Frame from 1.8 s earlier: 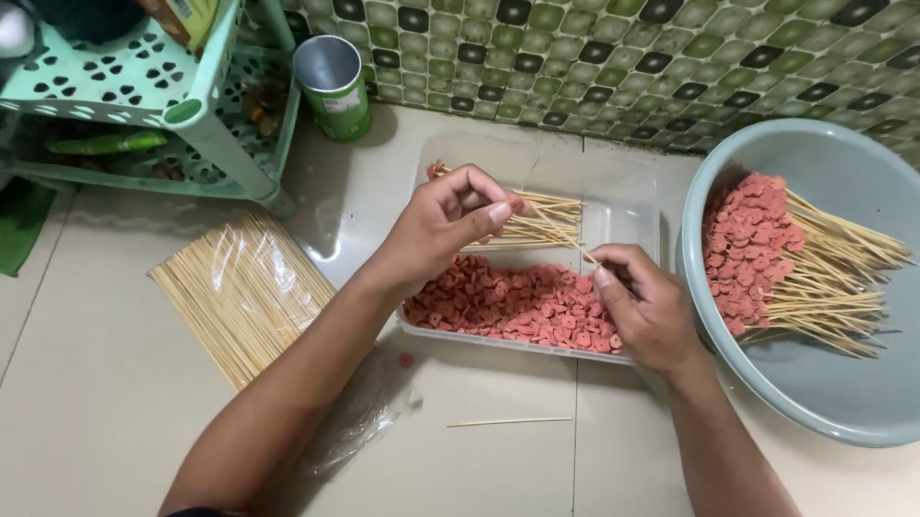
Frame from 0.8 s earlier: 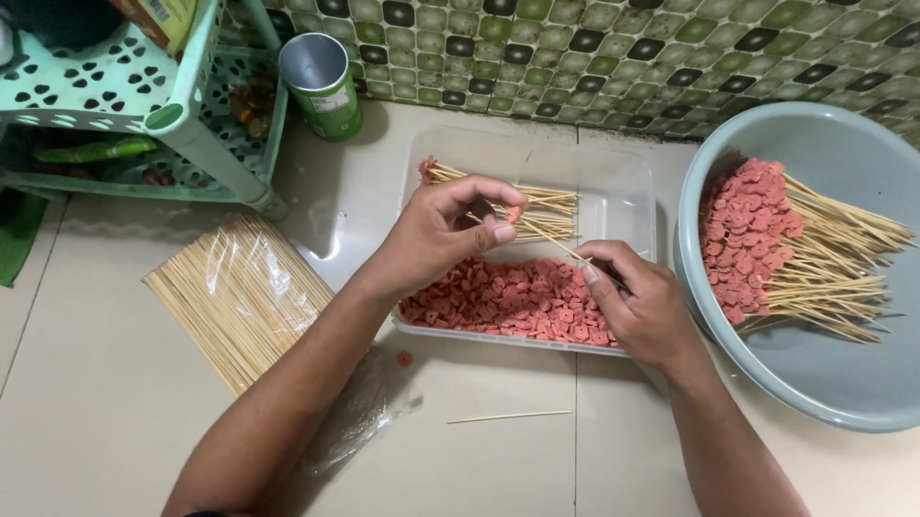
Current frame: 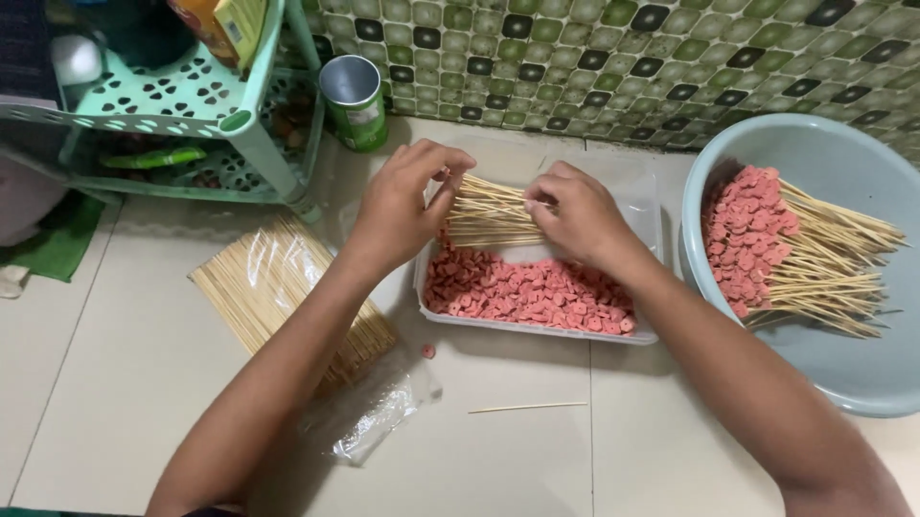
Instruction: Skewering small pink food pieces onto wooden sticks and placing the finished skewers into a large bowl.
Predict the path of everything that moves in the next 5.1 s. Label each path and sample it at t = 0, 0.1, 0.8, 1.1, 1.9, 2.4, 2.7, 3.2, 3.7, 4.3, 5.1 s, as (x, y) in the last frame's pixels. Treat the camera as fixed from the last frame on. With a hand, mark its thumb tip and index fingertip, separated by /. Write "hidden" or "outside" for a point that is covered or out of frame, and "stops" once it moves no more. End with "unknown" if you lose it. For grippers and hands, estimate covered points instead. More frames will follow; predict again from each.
bunch of pink-tipped skewers: hidden hidden (496, 193) (498, 193) (502, 195) (503, 197) (505, 198) (552, 183) (854, 253) (839, 268) (812, 259)
left hand: (454, 181)/(472, 165) (453, 186)/(467, 172) (457, 191)/(474, 181) (456, 191)/(476, 178) (461, 189)/(480, 177) (466, 187)/(473, 191) (467, 186)/(471, 189) (519, 183)/(512, 180) (811, 237)/(809, 243) (808, 271)/(813, 240) (777, 281)/(787, 252)
right hand: (530, 211)/(529, 204) (522, 208)/(520, 202) (507, 212)/(505, 188) (511, 211)/(513, 198) (521, 199)/(526, 203) (523, 209)/(520, 200) (522, 222)/(519, 205) (580, 196)/(573, 188) (885, 277)/(866, 262) (889, 290)/(862, 284) (847, 289)/(846, 269)

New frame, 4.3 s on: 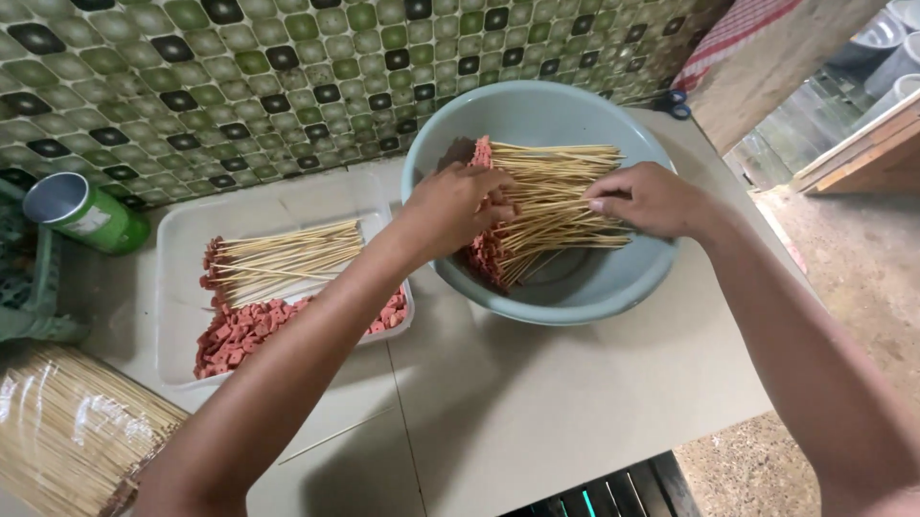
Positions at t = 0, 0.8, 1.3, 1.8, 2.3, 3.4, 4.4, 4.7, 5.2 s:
bunch of pink-tipped skewers: hidden hidden hidden hidden hidden (275, 264) (265, 261) (252, 250) (244, 243)
left hand: (511, 212)/(512, 184) (507, 229)/(507, 201) (477, 232)/(476, 203) (268, 296)/(248, 261) (199, 283)/(202, 257) (197, 240)/(207, 231) (180, 234)/(189, 220) (158, 226)/(165, 212) (101, 215)/(129, 196)
right hand: (593, 201)/(581, 204) (574, 212)/(568, 196) (555, 214)/(549, 193) (336, 263)/(327, 249) (245, 259)/(237, 243) (298, 274)/(300, 263) (288, 264)/(288, 259) (276, 258)/(270, 251) (262, 244)/(250, 238)

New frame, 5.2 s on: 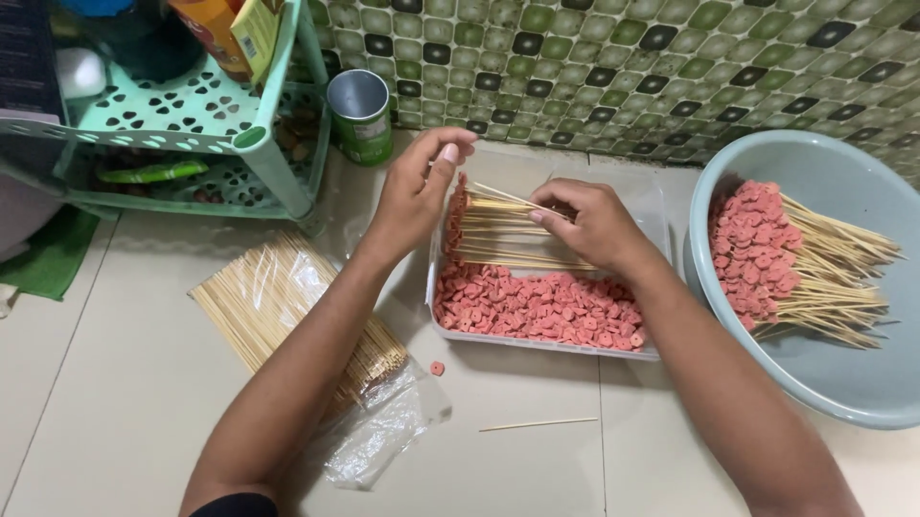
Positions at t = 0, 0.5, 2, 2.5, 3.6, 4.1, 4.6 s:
bunch of pink-tipped skewers: (510, 205) (516, 209) (579, 259) outside (841, 224) (854, 249) hidden
left hand: (448, 143)/(473, 132) (445, 154)/(506, 122) (556, 197)/(598, 176) outside (859, 214)/(808, 208) (844, 227)/(822, 205) (541, 190)/(542, 178)
right hand: (536, 216)/(527, 206) (539, 216)/(530, 211) (604, 271)/(591, 265) outside (841, 229)/(835, 218) (828, 236)/(826, 223) (583, 241)/(586, 234)

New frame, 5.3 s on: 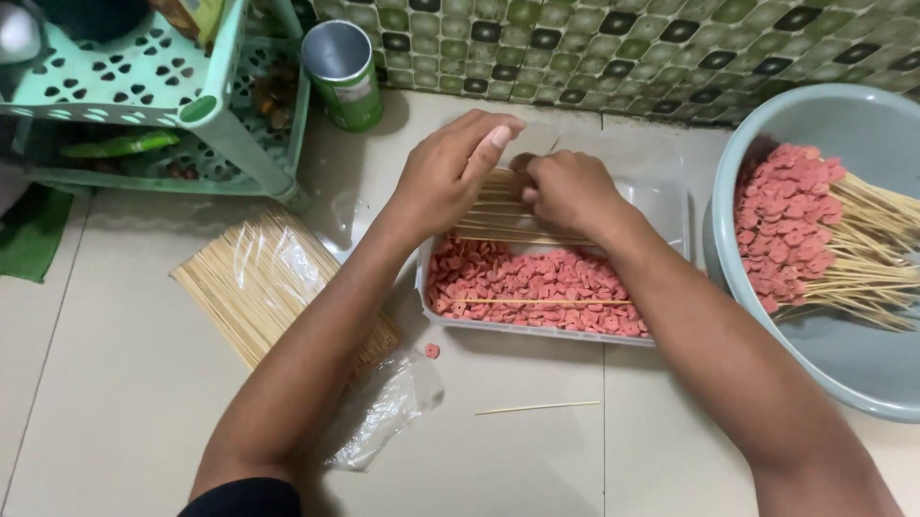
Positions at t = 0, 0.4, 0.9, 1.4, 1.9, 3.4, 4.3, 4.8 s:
bunch of pink-tipped skewers: (503, 181) (505, 182) (506, 182) (501, 170) (548, 207) outside (873, 203) (918, 208)
left hand: (500, 129)/(525, 123) (499, 129)/(524, 124) (500, 131)/(521, 124) (451, 101)/(485, 81) (479, 134)/(558, 98) (878, 204)/outside (824, 212)/(838, 190) (846, 210)/(882, 177)
right hand: (523, 200)/(535, 195) (526, 187)/(538, 187) (524, 190)/(522, 190) (523, 179)/(526, 170) (584, 210)/(580, 211) outside (882, 229)/(885, 212) outside

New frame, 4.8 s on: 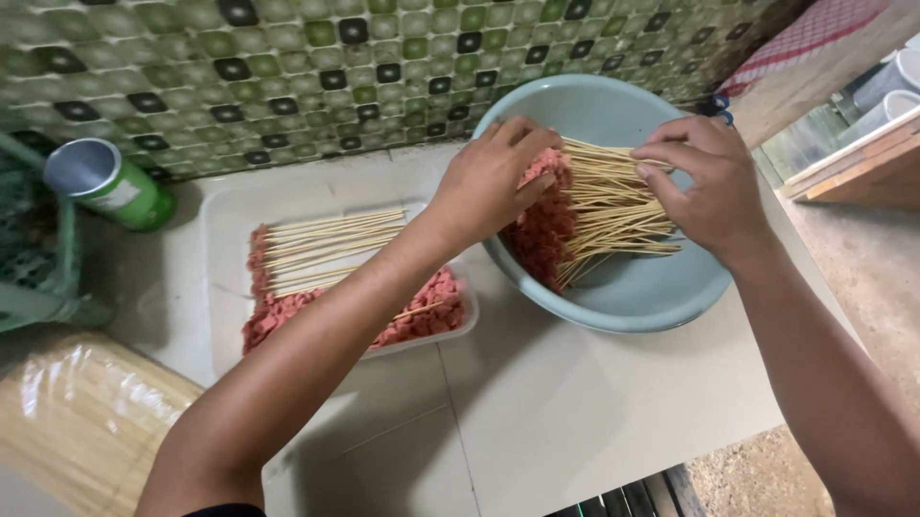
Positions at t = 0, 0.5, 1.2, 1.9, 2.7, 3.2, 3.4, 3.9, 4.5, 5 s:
bunch of pink-tipped skewers: hidden hidden (324, 274) (324, 274) (306, 277) (263, 274) (274, 268) (259, 255) (324, 254) (482, 242)
left hand: (549, 176)/(557, 143) (377, 229)/(373, 188) (226, 232)/(251, 216) (194, 225)/(240, 214) (187, 228)/(236, 217) (157, 224)/(208, 208) (202, 225)/(208, 204) (198, 261)/(199, 243) (264, 258)/(259, 241) (408, 235)/(410, 210)
right hand: (641, 164)/(636, 156) (486, 197)/(471, 191) (312, 261)/(300, 250) (341, 287)/(336, 271) (322, 280)/(330, 278) (315, 271)/(322, 270) (311, 268)/(312, 267) (307, 246)/(296, 243) (365, 247)/(354, 250) (503, 254)/(494, 247)

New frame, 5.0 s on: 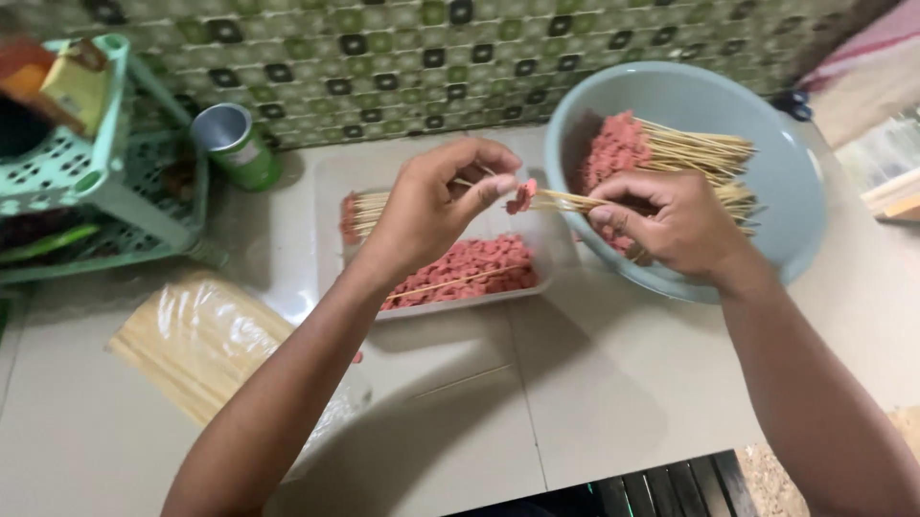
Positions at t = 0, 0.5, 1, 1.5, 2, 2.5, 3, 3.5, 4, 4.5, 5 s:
bunch of pink-tipped skewers: (569, 201) (704, 166) (682, 163) (679, 166) (679, 166) hidden hidden hidden hidden hidden hidden
bunch of pink-tipped skewers: (374, 213) (374, 213) (374, 213) (374, 213) (374, 213) (374, 213) (374, 213) (374, 213) (300, 158) (302, 162) (300, 170)
left hand: (514, 182)/(515, 161) (640, 135)/(659, 130) (641, 158)/(654, 145) (643, 168)/(653, 156) (589, 166)/(612, 144) (407, 195)/(425, 172) (345, 174)/(358, 158) (333, 180)/(354, 163) stops
right hand: (590, 211)/(582, 205) (732, 175)/(723, 170) (707, 169)/(694, 170) (708, 170)/(694, 159) (710, 160)/(700, 154) (545, 181)/(536, 169) (402, 187)/(389, 180) (413, 220)/(412, 210) (414, 227)/(412, 213) (413, 228)/(416, 218) (414, 231)/(421, 224)

